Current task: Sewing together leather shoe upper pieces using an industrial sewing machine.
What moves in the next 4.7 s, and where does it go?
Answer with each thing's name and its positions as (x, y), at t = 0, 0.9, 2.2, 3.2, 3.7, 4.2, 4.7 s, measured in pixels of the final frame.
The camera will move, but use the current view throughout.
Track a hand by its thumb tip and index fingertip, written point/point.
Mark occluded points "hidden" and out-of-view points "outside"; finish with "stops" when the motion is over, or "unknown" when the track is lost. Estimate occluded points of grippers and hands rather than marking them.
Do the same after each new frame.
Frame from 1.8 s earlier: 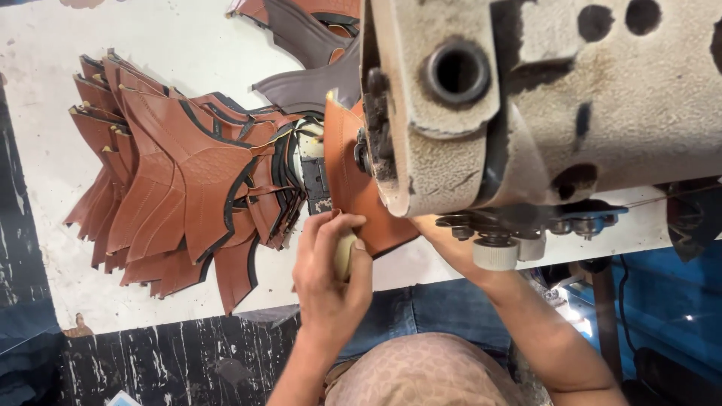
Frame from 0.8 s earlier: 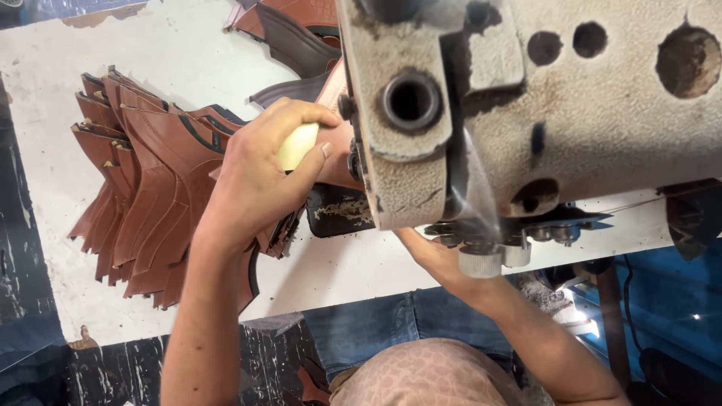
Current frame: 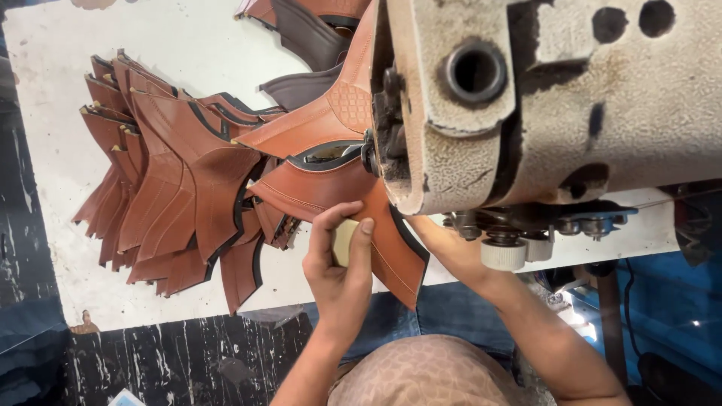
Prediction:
brown leather shoe upper: (355, 192) (346, 134) (322, 83) stops
brown leather shoe upper: hidden (463, 241) (378, 226) (356, 188) (344, 153) (326, 152) (354, 192)
left hand: (366, 224)/(355, 208) (368, 232)/(331, 187) (361, 213)/(349, 173) (348, 205)/(338, 186) (352, 148)/(343, 134) (327, 174)/(325, 167) (372, 222)/(358, 198)
right hand: (409, 220)/(408, 194) (422, 204)/(411, 173) (407, 204)/(404, 164) (421, 205)/(416, 169) (412, 224)/(406, 185) (450, 208)/(439, 188) (449, 186)/(416, 180)

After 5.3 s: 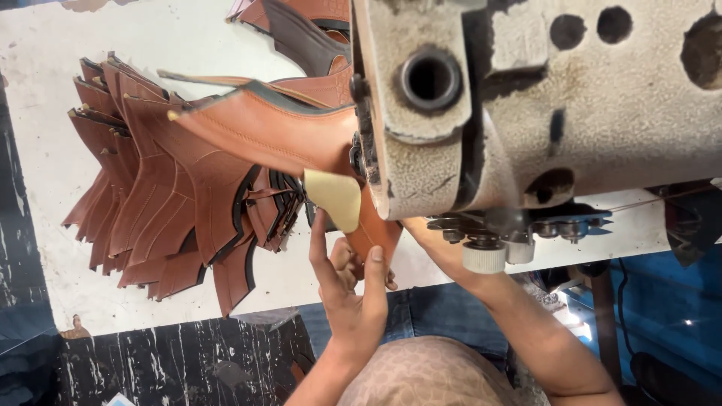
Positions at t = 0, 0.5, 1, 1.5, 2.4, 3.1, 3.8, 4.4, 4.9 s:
brown leather shoe upper: (333, 152) (325, 92) (332, 62) (297, 86) (297, 86) (297, 86) (297, 86) (297, 86) hidden
brown leather shoe upper: hidden hidden hidden (374, 247) (354, 196) (339, 162) (315, 152) (346, 199) (342, 177)
left hand: (377, 251)/(322, 211) (346, 211)/(317, 166) (329, 173)/(316, 128) (368, 247)/(335, 208) (349, 243)/(344, 232) (330, 163)/(329, 144) (317, 179)/(312, 171) (359, 227)/(349, 215) (384, 262)/(329, 222)
right hand: (408, 209)/(398, 182) (421, 207)/(413, 178) (438, 217)/(443, 192) (412, 226)/(413, 203) (436, 192)/(407, 175) (388, 212)/(385, 209) (443, 215)/(427, 199) (419, 208)/(417, 176) (428, 206)/(407, 173)

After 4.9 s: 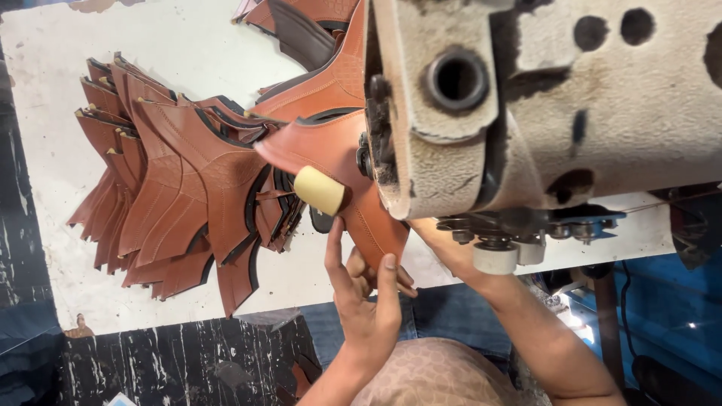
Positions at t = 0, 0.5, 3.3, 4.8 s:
brown leather shoe upper: (350, 175) (346, 122) (326, 147) (326, 147)
brown leather shoe upper: hidden (450, 251) (364, 201) (389, 275)
left hand: (391, 261)/(336, 220) (359, 220)/(324, 169) (348, 228)/(346, 205) (377, 273)/(351, 228)
right hand: (435, 205)/(414, 172) (430, 219)/(436, 214) (404, 203)/(392, 171) unknown

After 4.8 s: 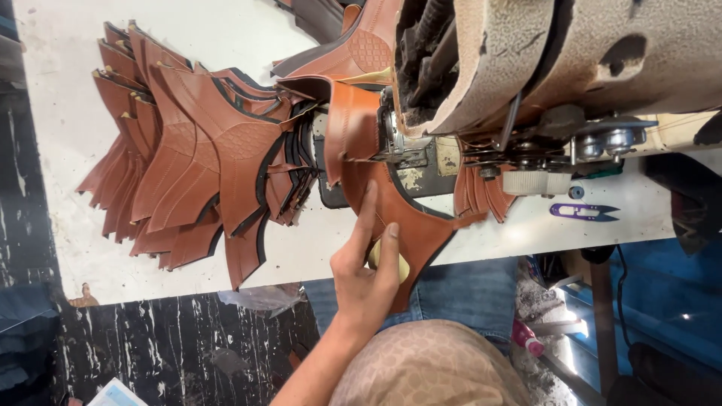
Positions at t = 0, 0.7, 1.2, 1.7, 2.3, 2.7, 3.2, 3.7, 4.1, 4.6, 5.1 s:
brown leather shoe upper: (350, 101) (350, 101) (350, 101) (350, 101) (350, 101) (350, 101) (350, 101) (350, 101) (350, 101) (350, 101) (335, 136)
brown leather shoe upper: (406, 226) (373, 181) (373, 181) (373, 181) (373, 181) (373, 181) (373, 181) (373, 181) (373, 181) (373, 181) (394, 227)
purple thread snips: (584, 212) (548, 233) (370, 194) (309, 177) (314, 174) (318, 173) (308, 174) (289, 182) (270, 189) (440, 229) (619, 196)
left hand: (392, 229)/(369, 184) (420, 282)/(402, 266) (351, 205)/(343, 164) (326, 191)/(323, 143) (327, 192)/(341, 142) (322, 196)/(346, 150) (316, 197)/(339, 151) (318, 181)/(333, 132) (297, 199)/(289, 169) (366, 217)/(329, 188) (365, 217)/(318, 174)

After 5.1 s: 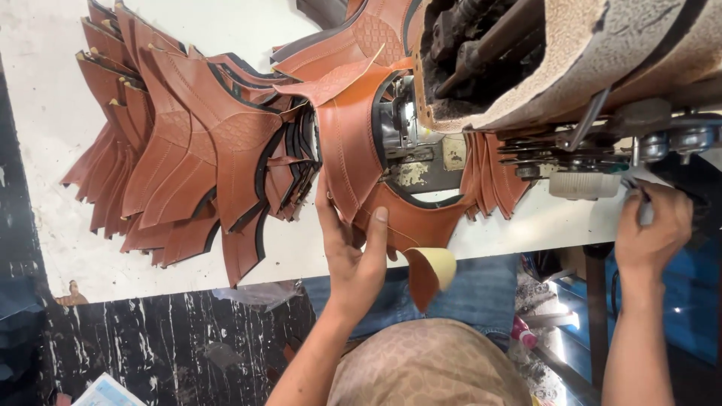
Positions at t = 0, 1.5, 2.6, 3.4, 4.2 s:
brown leather shoe upper: (347, 124) (400, 41) stops
brown leather shoe upper: (412, 223) (405, 168) (405, 186) (408, 191) (398, 181)
left hand: (382, 213)/(331, 167) (397, 112)/(361, 66) (399, 164)/(385, 118) (397, 154)/(385, 108) (397, 194)/(387, 177)
right hand: (642, 207)/(643, 196) (436, 163)/(439, 153) (429, 147)/(434, 140) (457, 157)/(454, 134) (475, 169)/(448, 151)

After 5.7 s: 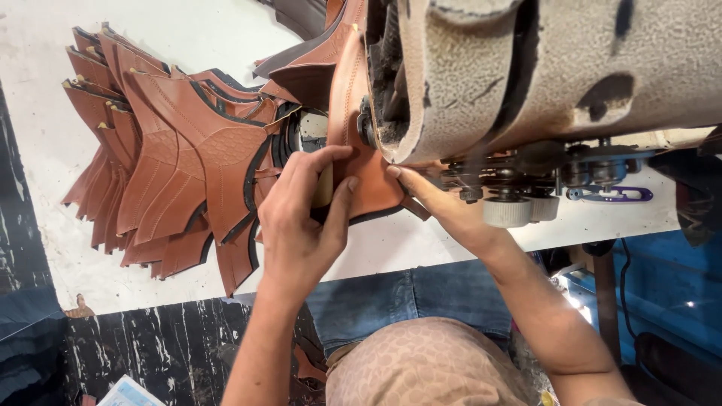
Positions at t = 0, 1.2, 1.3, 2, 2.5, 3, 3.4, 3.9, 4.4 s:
brown leather shoe upper: (361, 169) (343, 97) (341, 103) (353, 163) (346, 150) (336, 96) (347, 52) (339, 26) (339, 26)
left hand: (351, 178)/(342, 151) (331, 90)/(328, 64) (325, 99)/(322, 78) (360, 190)/(349, 168) (367, 188)/(332, 148) (378, 217)/(335, 175) (357, 177)/(331, 129) (344, 152)/(320, 101) (342, 140)/(320, 93)
right hand: (398, 175)/(390, 175) (436, 182)/(429, 158) (437, 178)/(432, 158) (424, 178)/(421, 163) (404, 176)/(398, 151) (429, 176)/(408, 137) (467, 160)/(433, 144) (540, 139)/(482, 137) (476, 181)/(492, 147)

